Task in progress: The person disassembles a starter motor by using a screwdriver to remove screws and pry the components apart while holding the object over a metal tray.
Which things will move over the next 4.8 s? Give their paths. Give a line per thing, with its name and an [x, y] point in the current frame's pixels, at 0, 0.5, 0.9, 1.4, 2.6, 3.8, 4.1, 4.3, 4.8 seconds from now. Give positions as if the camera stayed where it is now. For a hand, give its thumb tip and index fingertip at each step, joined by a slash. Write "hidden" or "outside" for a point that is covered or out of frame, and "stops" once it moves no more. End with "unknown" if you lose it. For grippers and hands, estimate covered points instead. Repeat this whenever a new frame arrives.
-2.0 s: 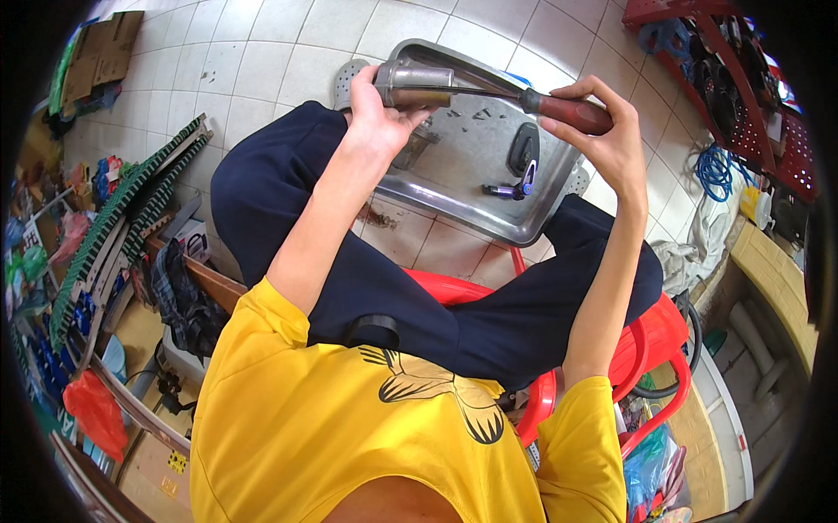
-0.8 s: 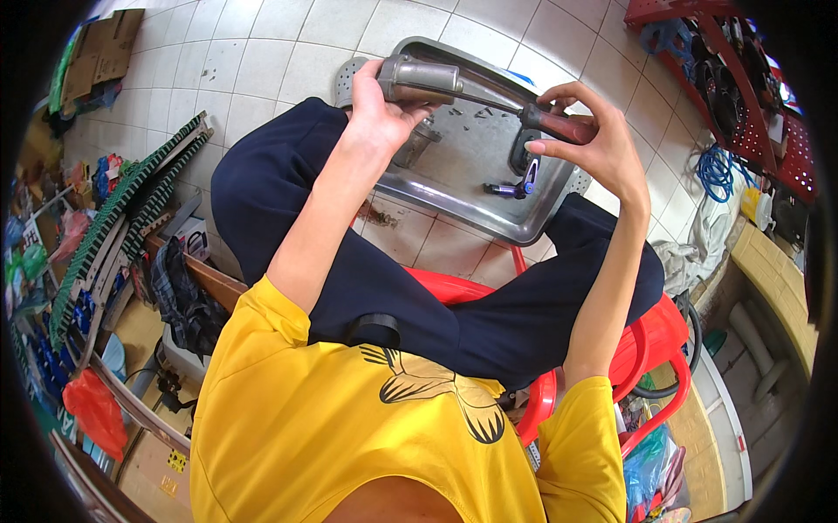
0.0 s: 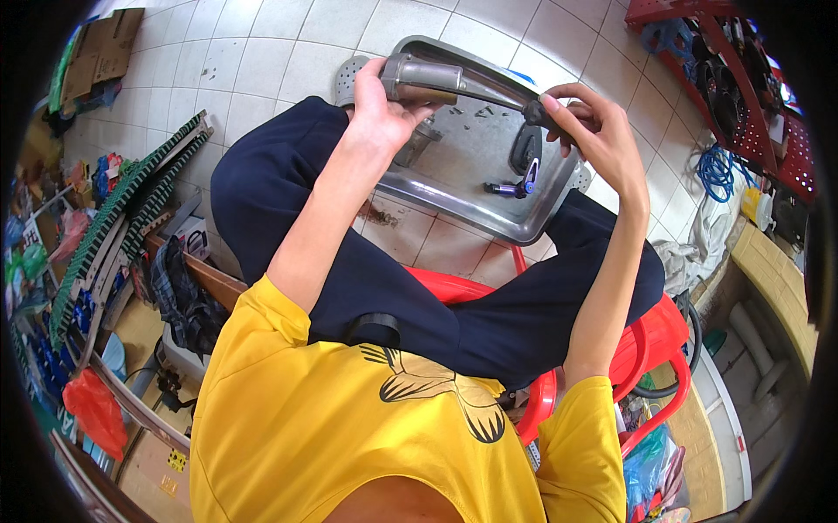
metal starter motor: [420, 80] [421, 81] [423, 80] [426, 82] [397, 59] [491, 160] [489, 179] [481, 165] [465, 156]
screwdriver with red and black handle: [541, 115] [541, 118] [542, 119] [541, 135] [508, 138] [615, 72] [611, 79] [602, 75] [584, 89]
left hand: [383, 60]/[419, 63] [385, 61]/[421, 65] [384, 61]/[420, 64] [387, 59]/[419, 62] [356, 30]/[392, 26] [496, 141]/[494, 142] [505, 172]/[478, 156] [498, 171]/[475, 162] [472, 173]/[451, 143]
right hand: [537, 118]/[546, 105] [535, 122]/[541, 102] [535, 137]/[537, 104] [541, 128]/[537, 132] [518, 118]/[514, 148] [608, 70]/[599, 72] [601, 69]/[599, 73] [589, 68]/[591, 75] [573, 96]/[583, 99]

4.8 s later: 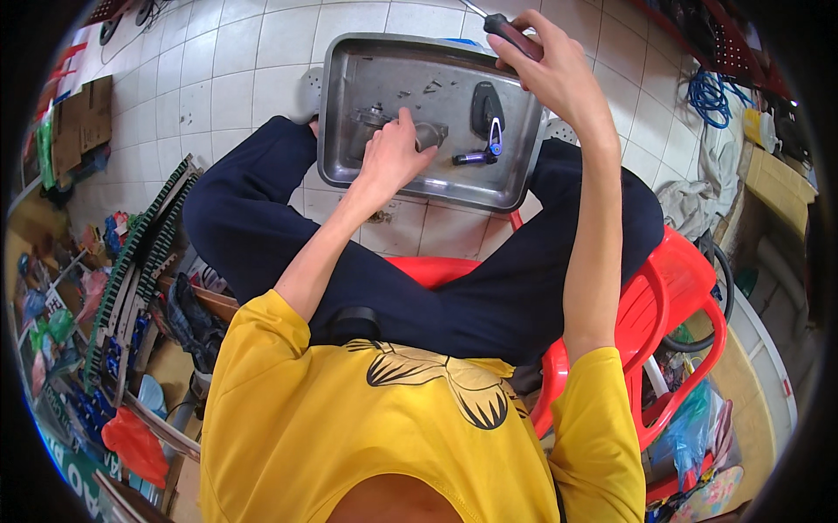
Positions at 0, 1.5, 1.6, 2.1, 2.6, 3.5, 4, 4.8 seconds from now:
screwdriver with red and black handle: [503, 29] [485, 45] [472, 43] [429, 58] [421, 64] [435, 41] [465, 18] [501, 8]
left hand: [434, 151]/[406, 127] [443, 162]/[456, 141] [443, 163]/[457, 140] [440, 168]/[459, 142] [447, 177]/[467, 152] [446, 179]/[468, 149] [427, 175]/[437, 148] [429, 177]/[412, 149]
right hand: [490, 39]/[509, 40] [485, 48]/[494, 29] [472, 45]/[486, 25] [425, 60]/[438, 34] [417, 71]/[428, 48] [426, 45]/[443, 22] [461, 10]/outside outside

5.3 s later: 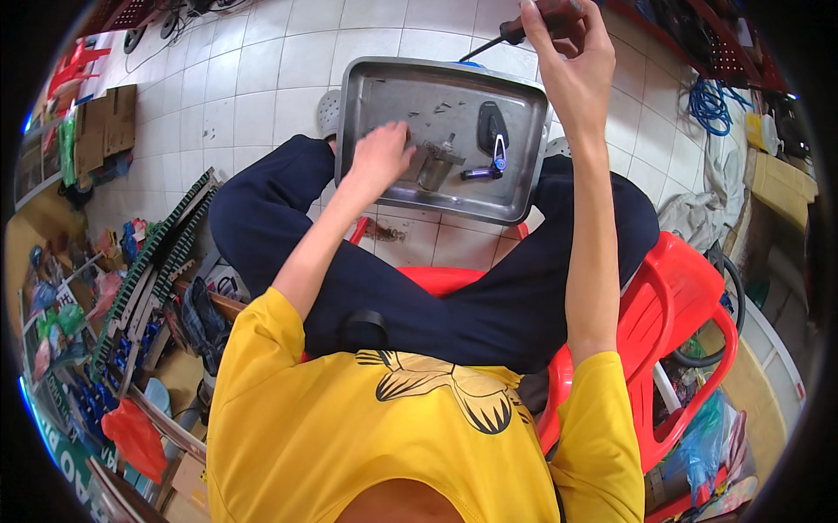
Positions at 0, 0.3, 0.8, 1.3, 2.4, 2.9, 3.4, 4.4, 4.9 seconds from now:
screwdriver with red and black handle: [520, 27] [517, 27] [511, 31] [507, 75] [496, 133] [492, 131] [488, 130] stops
small screw: hidden hidden hidden [415, 134] [429, 148] hidden hidden hidden hidden
left hand: [412, 150]/[405, 137] [417, 117]/[412, 106] [419, 107]/[414, 103] [412, 125]/[415, 125] [431, 157]/[427, 153] [434, 154]/[429, 144] [437, 155]/[430, 148] [442, 163]/[438, 157] [444, 162]/[440, 156]
right hand: [527, 10]/[540, 2] [525, 6]/[537, 1] [511, 12]/[523, 3] [514, 61]/[529, 56] [484, 125]/[504, 112] [479, 122]/[500, 109] [475, 122]/[498, 109] stops

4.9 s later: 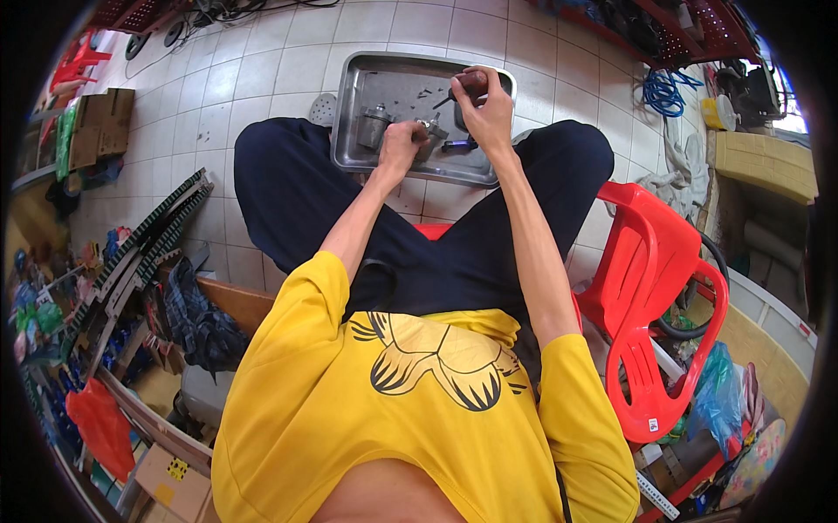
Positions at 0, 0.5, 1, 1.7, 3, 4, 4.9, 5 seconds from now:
metal starter motor: [428, 140] [431, 141] [428, 141] [430, 137] [420, 133] [411, 126] stops
screwdriver with red and black handle: [462, 89] [461, 88] [477, 83] [466, 94] [478, 89] [435, 110] stops
small screw: hidden hidden hidden [429, 91] hidden [419, 114] stops
left hand: [427, 140]/[424, 135] [429, 145]/[429, 140] [428, 136]/[424, 124] [434, 96]/[408, 82] [428, 146]/[403, 144] [425, 133]/[399, 120] stops
right hand: [451, 82]/[469, 74] [450, 80]/[467, 73] [466, 72]/[479, 71] [430, 96]/[442, 83] [455, 76]/[462, 74] [423, 117]/[423, 109] [425, 120]/[431, 115] [423, 119]/[432, 113]

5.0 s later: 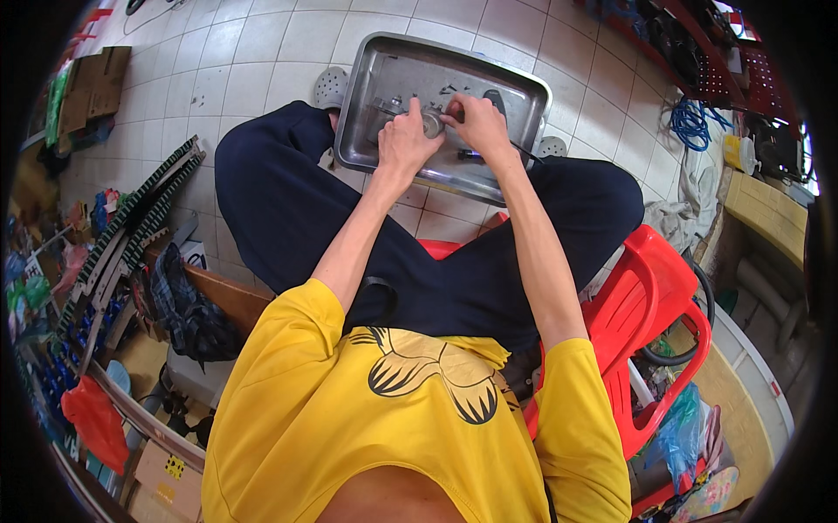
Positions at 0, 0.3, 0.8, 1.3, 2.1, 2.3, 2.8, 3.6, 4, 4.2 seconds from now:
screwdriver with red and black handle: [457, 112] [488, 81] [523, 94] [505, 126] [483, 137] [483, 136] [469, 146] [467, 139] [480, 148] [475, 135]
right hand: [442, 118]/[452, 113] [466, 83]/[483, 73] [495, 95]/[525, 81] [496, 129]/[516, 114] [471, 143]/[494, 122] [470, 143]/[493, 121] [456, 161]/[471, 138] [461, 154]/[465, 133] [467, 159]/[478, 136] [464, 155]/[477, 129]

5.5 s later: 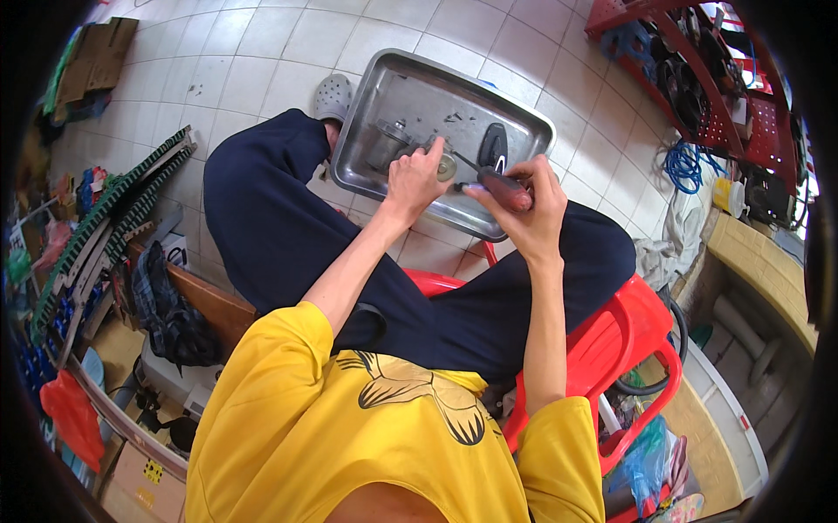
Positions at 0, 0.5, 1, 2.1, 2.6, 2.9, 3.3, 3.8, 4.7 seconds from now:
screwdriver with red and black handle: [492, 182] [493, 179] [476, 183] [459, 152] [468, 160] [493, 163] [487, 164] [499, 166] [493, 160]
right hand: [489, 189]/[508, 168] [480, 186]/[507, 170] [468, 197]/[485, 172] [439, 173]/[455, 145] [453, 184]/[463, 151] [475, 174]/[489, 146] [483, 175]/[494, 141] [490, 173]/[520, 155] [482, 172]/[501, 144]

